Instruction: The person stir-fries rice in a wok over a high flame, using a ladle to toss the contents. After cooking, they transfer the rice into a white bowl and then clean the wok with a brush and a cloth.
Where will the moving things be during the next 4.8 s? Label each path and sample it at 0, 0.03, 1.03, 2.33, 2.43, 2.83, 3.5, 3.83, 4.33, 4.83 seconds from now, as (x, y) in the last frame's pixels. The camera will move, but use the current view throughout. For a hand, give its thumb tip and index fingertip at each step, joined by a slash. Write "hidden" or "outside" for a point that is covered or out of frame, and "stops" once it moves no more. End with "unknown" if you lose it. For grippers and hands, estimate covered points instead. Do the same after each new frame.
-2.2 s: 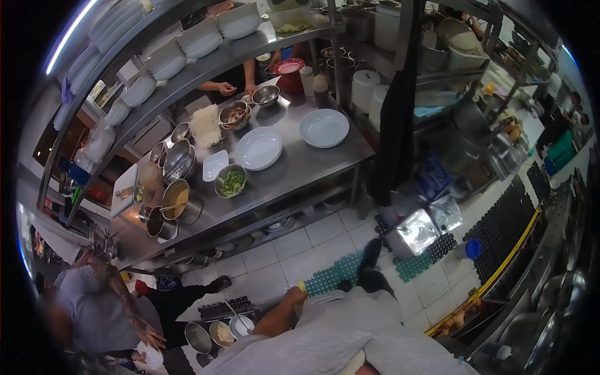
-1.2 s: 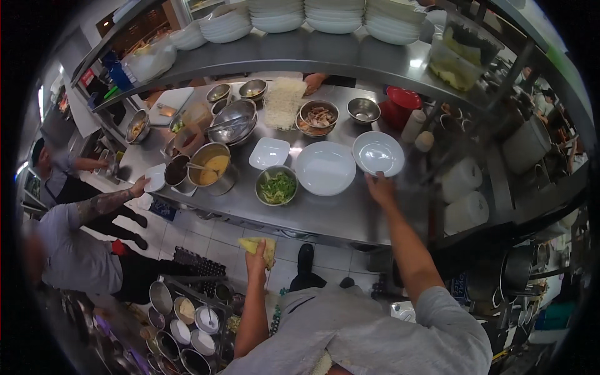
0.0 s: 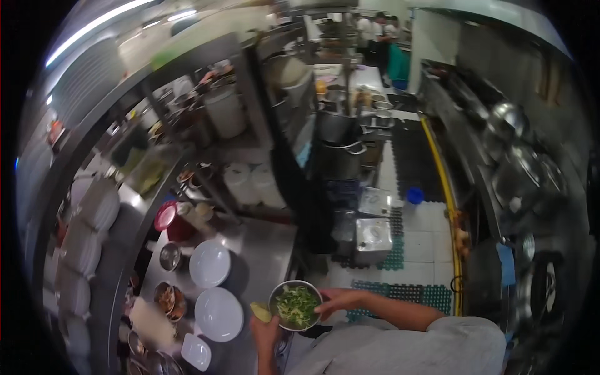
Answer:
yellow cloth: (261, 312) (274, 304) (472, 259) (446, 286) (440, 288) (329, 305) (202, 261) (334, 267) (401, 264) (455, 292)
small steel bowl: (296, 306) (312, 300) hidden (520, 259) (495, 270) (358, 292) (184, 243) stops
left hand: (276, 317)/(270, 313) (289, 311)/(283, 307) (473, 267)/(469, 265) (454, 294)/(444, 286) (452, 293)/(439, 287) (347, 305)/(337, 299) (188, 255)/(200, 255) (338, 278)/(333, 265) (395, 265)/(399, 260) (444, 295)/(450, 293)
right hand: (317, 310)/(307, 300) (329, 308)/(319, 298) unknown

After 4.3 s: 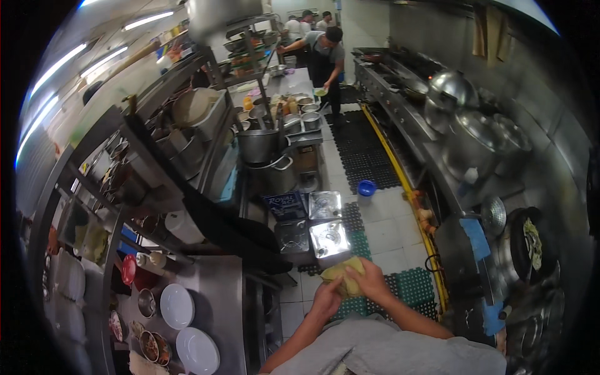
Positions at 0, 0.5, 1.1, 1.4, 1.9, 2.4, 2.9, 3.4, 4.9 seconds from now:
yellow cloth: (343, 275) (414, 286) (415, 261) (415, 221) (435, 200) (458, 208) (476, 226) (469, 215) (452, 236)
squeeze bottle of dark sauce: (468, 183) (468, 183) (468, 183) (470, 185) (543, 224) (549, 250) (553, 256) (552, 260) (471, 181)
left hand: (337, 277)/(343, 270) (405, 290)/(411, 286) (421, 252)/(420, 259) (419, 214)/(418, 222) (441, 199)/(437, 204) (465, 209)/(460, 213) (482, 228)/(477, 231) (474, 217)/(471, 221) (454, 238)/(453, 238)
right hand: (350, 269)/(352, 263) (426, 274)/(420, 277) (471, 195)/(475, 192) (462, 184)/(475, 185) (544, 219)/(543, 223) (548, 249)/(549, 249) (554, 258)/(554, 258) (545, 266)/(556, 262) (529, 257)/(535, 257)

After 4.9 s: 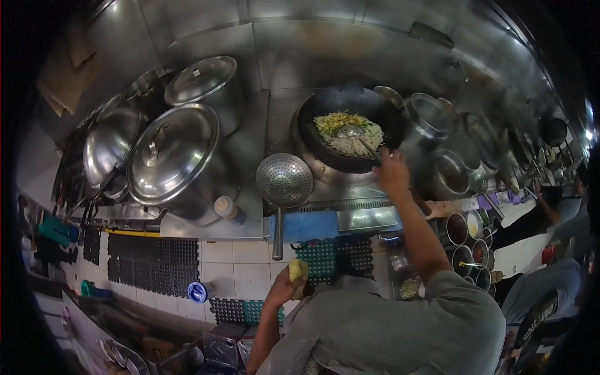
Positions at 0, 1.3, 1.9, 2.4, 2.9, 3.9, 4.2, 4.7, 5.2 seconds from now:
yellow cloth: (297, 275) (341, 167) (345, 201) (344, 187) (341, 170) (340, 211) (339, 183) (337, 213) (337, 204)
metal ladle with wooden handle: (372, 153) (372, 141) (377, 151) (375, 150) (385, 141) (388, 97) (383, 112) (386, 96) (398, 92)
black wok: (350, 128) (352, 125) (354, 141) (354, 128) (351, 123) (351, 147) (352, 132) (349, 146) (349, 142)
left hand: (301, 277)/(298, 271) (349, 168)/(348, 169) (356, 196)/(355, 194) (354, 188)/(354, 188) (350, 164)/(351, 166) (354, 204)/(352, 200) (351, 191)/(350, 185) (349, 204)/(350, 204) (350, 198)/(351, 202)
right hand: (375, 165)/(380, 155) (395, 158)/(388, 144) (392, 165)/(389, 153) (390, 163)/(384, 152) (396, 139)/(387, 134) (399, 60)/(397, 80) (393, 73)/(390, 90) (398, 60)/(396, 81) (412, 41)/(409, 64)

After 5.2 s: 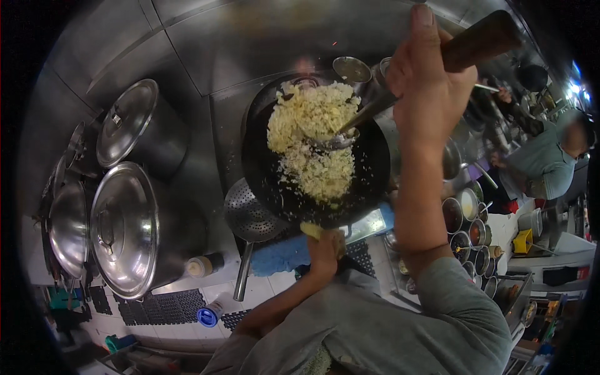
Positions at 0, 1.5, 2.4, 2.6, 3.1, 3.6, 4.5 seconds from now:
yellow cloth: (317, 232) (309, 193) (302, 184) (314, 232) (307, 178) (304, 176) (307, 198)
metal ladle with wooden handle: (382, 103) (365, 94) (347, 123) (365, 85) (340, 98) (339, 90) (371, 105)
black wok: (316, 153) (314, 131) (309, 129) (317, 149) (313, 123) (308, 120) (315, 136)
left hand: (330, 222)/(332, 228) (328, 196)/(329, 197) (322, 192)/(325, 192) (328, 224)/(327, 219) (321, 171)/(324, 172) (321, 171)/(322, 172) (327, 200)/(330, 201)
right hand: (410, 19)/(404, 62) (369, 20)/(370, 60) (366, 59)/(362, 89) (402, 19)/(396, 50) (352, 39)/(349, 61) (338, 35)/(338, 57) (385, 30)/(382, 67)

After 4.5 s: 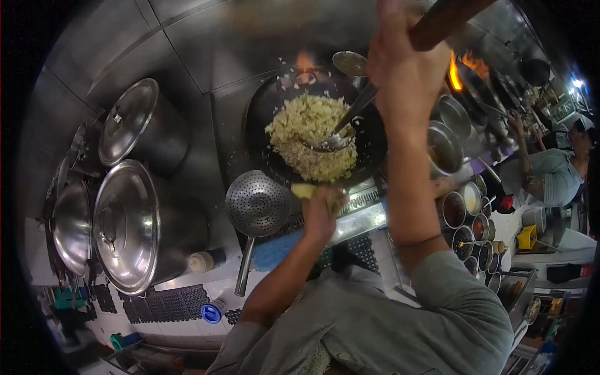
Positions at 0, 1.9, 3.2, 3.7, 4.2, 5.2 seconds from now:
yellow cloth: (307, 191) (314, 172) (312, 167) (310, 170) (316, 169) (311, 209)
metal ladle with wooden handle: (367, 96) (347, 101) (379, 24) (322, 69) (314, 77) (372, 82)
black wok: (315, 129) (318, 114) (317, 114) (310, 115) (317, 115) (318, 138)
left hand: (328, 194)/(331, 195) (328, 174)/(331, 178) (323, 163)/(326, 167) (327, 166)/(330, 169) (331, 165)/(332, 170) (331, 205)/(333, 206)
right hand: (378, 19)/(377, 57) (350, 56)/(348, 75) outside (324, 5)/(327, 28) (298, 37)/(305, 56) (393, 0)/(387, 36)

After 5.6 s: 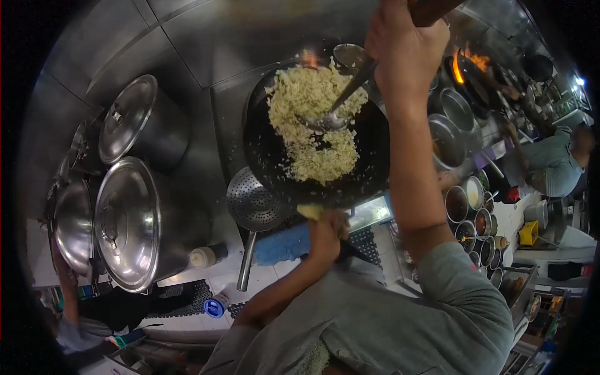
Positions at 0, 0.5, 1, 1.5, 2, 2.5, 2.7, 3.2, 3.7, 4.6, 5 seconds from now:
yellow cloth: (313, 213) (309, 171) (307, 164) (307, 164) (313, 188) (317, 223) (308, 184) (308, 162) stops
metal ladle with wooden handle: (363, 75) (372, 22) (337, 60) (346, 83) (345, 99) (352, 92) (357, 102) (374, 21) (344, 67) (315, 76) (326, 72)
black wok: (317, 138) (317, 112) (310, 109) (310, 107) (316, 119) (316, 142) (312, 119) (312, 107) stops
left hand: (332, 203)/(335, 207) (329, 174)/(331, 175) (320, 159)/(325, 164) (324, 160)/(325, 164) (330, 193)/(332, 194) (331, 213)/(332, 211) (328, 190)/(329, 196) (324, 162)/(327, 164) (323, 162)/(324, 164) (328, 159)/(331, 164) (327, 158)/(330, 164)

